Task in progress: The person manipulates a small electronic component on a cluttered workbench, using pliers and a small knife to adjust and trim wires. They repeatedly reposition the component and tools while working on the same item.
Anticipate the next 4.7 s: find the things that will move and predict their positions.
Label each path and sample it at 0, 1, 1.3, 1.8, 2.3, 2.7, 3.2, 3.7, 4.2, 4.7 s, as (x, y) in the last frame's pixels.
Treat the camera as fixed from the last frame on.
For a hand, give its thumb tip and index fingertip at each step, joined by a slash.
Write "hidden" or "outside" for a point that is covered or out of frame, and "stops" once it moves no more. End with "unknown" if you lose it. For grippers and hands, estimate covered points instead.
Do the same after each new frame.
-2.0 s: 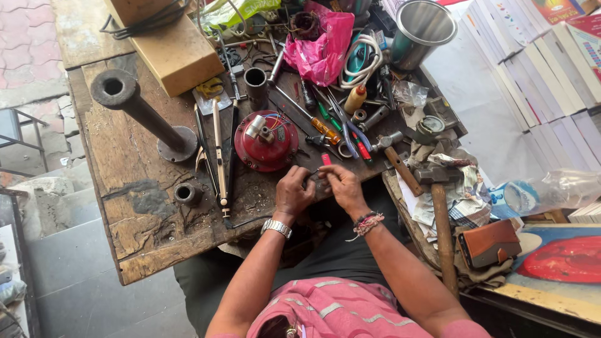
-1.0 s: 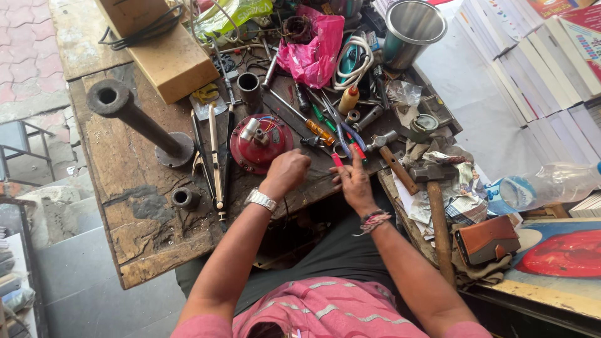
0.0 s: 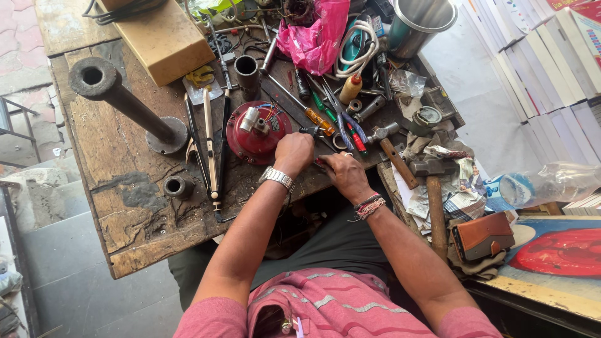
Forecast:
right hand: (318, 161)/(316, 151) (318, 164)/(312, 156) (321, 164)/(313, 156) (325, 165)/(315, 156) (329, 168)/(320, 158) (330, 170)/(322, 161) (329, 172)/(327, 166) (322, 156)/(320, 146) stops

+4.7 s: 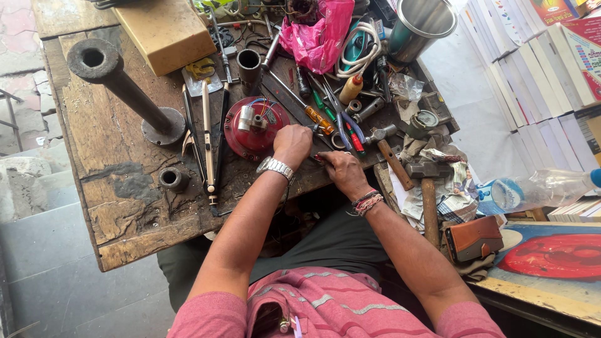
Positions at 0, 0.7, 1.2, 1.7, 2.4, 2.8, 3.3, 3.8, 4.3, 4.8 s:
left hand: (305, 137)/(306, 138) (306, 138)/(306, 138) (306, 135)/(306, 137) (306, 134)/(307, 137) (306, 136)/(306, 138) (306, 137)/(306, 139) (308, 133)/(307, 137) (308, 133)/(309, 136) (309, 130)/(309, 135) (300, 152)/(295, 152)
right hand: (321, 159)/(314, 147) (320, 158)/(313, 151) (323, 160)/(321, 156) (321, 158)/(317, 148) (319, 159)/(317, 155) (326, 162)/(317, 156) (331, 165)/(319, 155) (332, 167)/(319, 155) (337, 167)/(336, 160) (329, 159)/(332, 145)

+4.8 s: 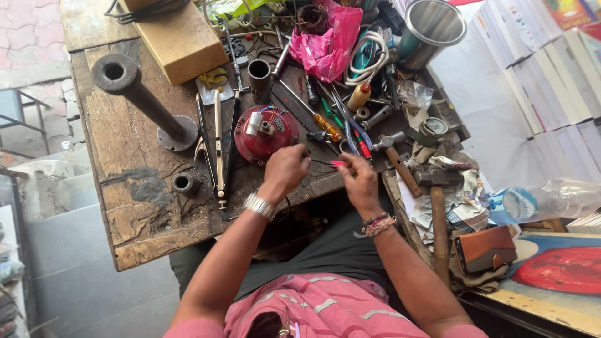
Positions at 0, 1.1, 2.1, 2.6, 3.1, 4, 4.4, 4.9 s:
thin black electrical wire: (317, 161) (317, 185) (310, 173) (311, 177) (313, 168) stops
left hand: (308, 158)/(304, 158) (314, 189)/(311, 191) (306, 175)/(307, 171) (306, 179)/(308, 177) (308, 172)/(308, 162) stops
right hand: (337, 165)/(340, 151) (327, 174)/(326, 168) (314, 179)/(310, 176) (318, 179)/(309, 179) (315, 170)/(312, 173) (314, 171)/(313, 167) (313, 175)/(312, 168) (313, 176)/(311, 175)

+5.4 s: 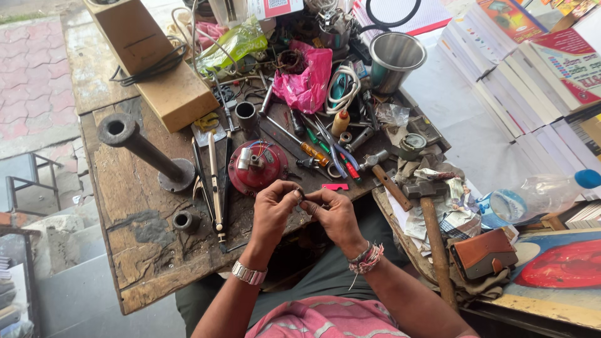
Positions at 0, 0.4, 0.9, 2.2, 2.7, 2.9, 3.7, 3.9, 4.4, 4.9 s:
thin black electrical wire: (301, 195) (301, 193) (303, 192) (303, 186) (303, 187) (302, 186) (303, 195) (303, 194) (303, 208) (304, 205)
left hand: (298, 192)/(300, 191) (296, 191)/(301, 188) (297, 190)/(302, 188) (303, 199)/(301, 188) (303, 198)/(301, 184) (304, 199)/(301, 189) (294, 188)/(301, 188) (299, 190)/(302, 186) (297, 203)/(301, 206) (299, 200)/(301, 201)
right hand: (303, 205)/(303, 201) (307, 198)/(309, 191) (312, 193)/(305, 198) (309, 193)/(303, 191) (310, 193)/(304, 191) (310, 193)/(303, 191) (313, 198)/(304, 202) (310, 199)/(303, 202) (310, 211)/(306, 209) (310, 209)/(304, 205)

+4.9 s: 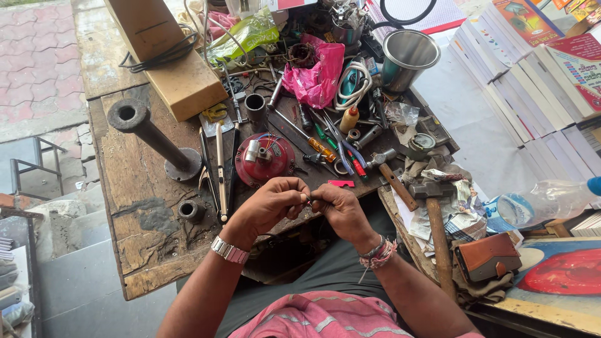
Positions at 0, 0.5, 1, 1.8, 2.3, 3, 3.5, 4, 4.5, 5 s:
thin black electrical wire: (309, 200) (313, 181) (313, 177) (310, 186) (311, 187) (317, 179) (310, 177) (314, 184) (296, 173) (299, 176)
left hand: (304, 195)/(306, 196) (307, 182)/(311, 173) (301, 185)/(301, 176) (309, 191)/(311, 191) (316, 196)/(312, 196) (309, 188)/(310, 193) (314, 181)/(316, 191) (316, 190)/(308, 201) (292, 179)/(297, 190) (295, 179)/(296, 186)
right hand: (314, 204)/(308, 200) (316, 188)/(311, 184) (316, 182)/(313, 178) (315, 191)/(313, 180) (317, 189)/(313, 186) (330, 158)/(327, 162) (313, 172)/(311, 167) (317, 161)/(316, 163) (345, 164)/(347, 161) (334, 184)/(334, 172)

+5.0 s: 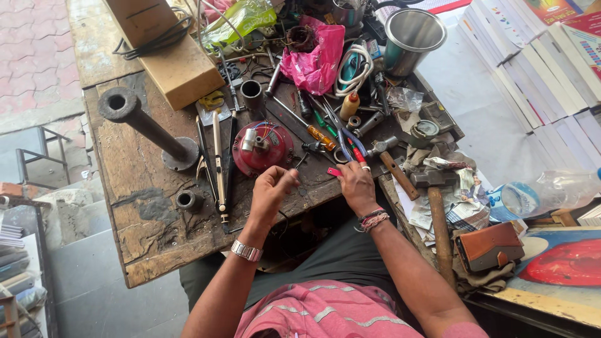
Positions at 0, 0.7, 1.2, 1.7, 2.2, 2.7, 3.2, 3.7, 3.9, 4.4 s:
small pink utility knife: (335, 173) (325, 172) (315, 173) (310, 170) (307, 169) (308, 169) (309, 176) (307, 162) stops
thin black electrical wire: (299, 165) (316, 174) (314, 176) (313, 176) (314, 175) (314, 175) (316, 173) (313, 174) (308, 173) (308, 173)
left hand: (294, 168)/(295, 175) (317, 175)/(314, 174) (316, 176)/(314, 176) (317, 176)/(315, 176) (317, 176)/(315, 176) (315, 179)/(315, 177) (317, 176)/(314, 177) (314, 174)/(311, 172) (310, 170)/(308, 169) (307, 167)/(304, 163)
right hand: (334, 173)/(334, 160) (323, 179)/(323, 165) (320, 181)/(319, 169) (320, 179)/(318, 167) (319, 180)/(317, 167) (321, 181)/(314, 169) (325, 187)/(320, 176) (324, 174)/(316, 162) (313, 171)/(309, 162) (309, 173)/(313, 169)

